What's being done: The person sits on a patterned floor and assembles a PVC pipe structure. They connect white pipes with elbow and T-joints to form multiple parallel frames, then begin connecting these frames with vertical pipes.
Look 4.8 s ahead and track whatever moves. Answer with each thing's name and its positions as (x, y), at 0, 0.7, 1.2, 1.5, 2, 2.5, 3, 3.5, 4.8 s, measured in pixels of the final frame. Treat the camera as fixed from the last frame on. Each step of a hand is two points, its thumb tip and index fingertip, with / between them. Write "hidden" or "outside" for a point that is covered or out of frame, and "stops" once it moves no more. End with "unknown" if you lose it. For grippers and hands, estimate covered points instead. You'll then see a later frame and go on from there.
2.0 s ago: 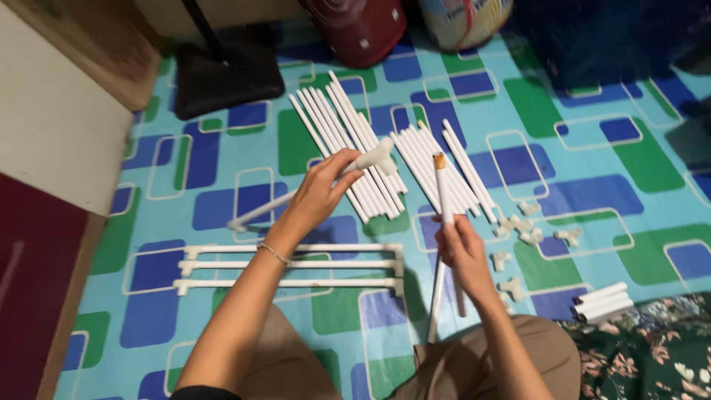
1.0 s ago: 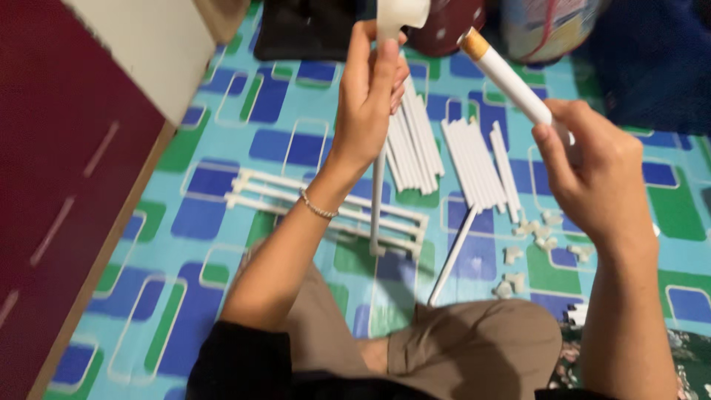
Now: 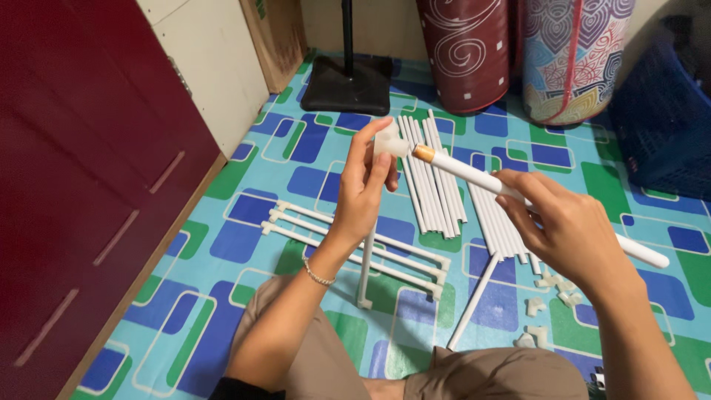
long white pipe with end connectors: (370, 236) (394, 212) (393, 210) (392, 210) (394, 216) (370, 211) (365, 209) (357, 140) (394, 131)
white pipe with orange tip: (537, 204) (568, 196) (575, 195) (574, 202) (557, 191) (525, 210) (476, 276) (461, 272) (485, 261)
left hand: (388, 152)/(390, 119) (405, 121)/(427, 133) (423, 121)/(420, 144) (427, 122)/(424, 143) (426, 174)/(433, 169) (387, 245)/(388, 253) (382, 262)/(381, 273) (368, 186)/(370, 171) (380, 181)/(393, 167)
right hand: (497, 199)/(499, 178) (524, 196)/(524, 170) (521, 198)/(523, 171) (520, 204)/(525, 174) (523, 191)/(526, 175) (490, 207)/(489, 193) (443, 268)/(445, 260) (438, 263)/(439, 255) (439, 261)/(444, 248)

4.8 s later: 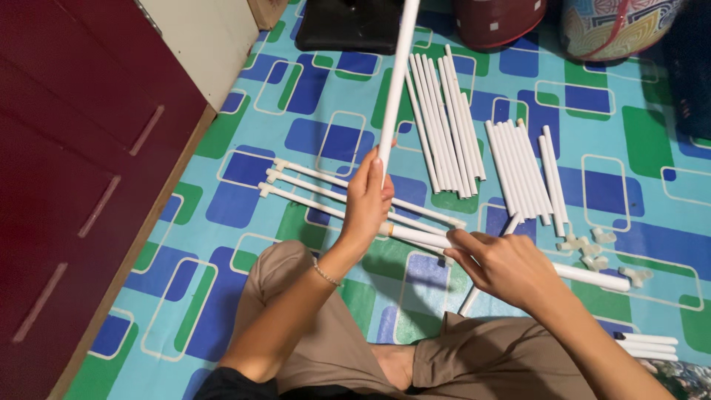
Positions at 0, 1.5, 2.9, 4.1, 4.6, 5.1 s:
long white pipe with end connectors: (394, 94) (360, 97) (319, 148) (337, 175) (287, 170) (279, 175)
white pipe with orange tip: (505, 257) (495, 238) (388, 253) (396, 268) (375, 243) (362, 236)
plain white pipe: (495, 256) (495, 256) (495, 256) (495, 256) (529, 241) (456, 207)
long white pipe with end connectors: (347, 218) (347, 218) (350, 210) (397, 200) stops
long white pipe with end connectors: (358, 203) (358, 203) (355, 198) (411, 198) stops
long white pipe with end connectors: (367, 193) (367, 193) (361, 183) (418, 187) stops
left hand: (378, 161)/(394, 141) (352, 158)/(375, 155) (310, 215)/(321, 218) (330, 229)/(332, 234) (299, 227)/(298, 229) (294, 230)/(285, 224)
right hand: (449, 256)/(455, 239) (452, 244)/(471, 234) (425, 256)/(429, 208) (510, 244)/(527, 245) (538, 240)/(543, 243) (468, 202)/(462, 204)

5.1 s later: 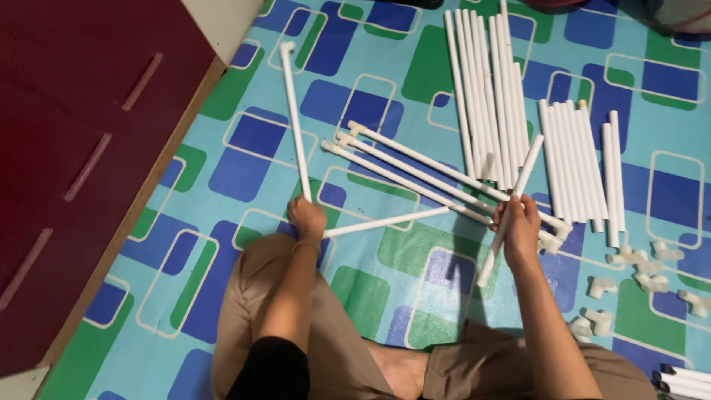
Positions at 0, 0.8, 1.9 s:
white pipe with orange tip: (387, 222) (369, 223) (369, 223)
plain white pipe: (510, 211) (495, 214) (700, 190)
long white pipe with end connectors: (438, 197) (427, 194) (640, 161)
left hand: (312, 203)/(303, 195) (378, 174)/(388, 164) (449, 229)/(458, 215)
right hand: (515, 196)/(507, 196) (507, 207)/(497, 199) (605, 127)/(595, 124)

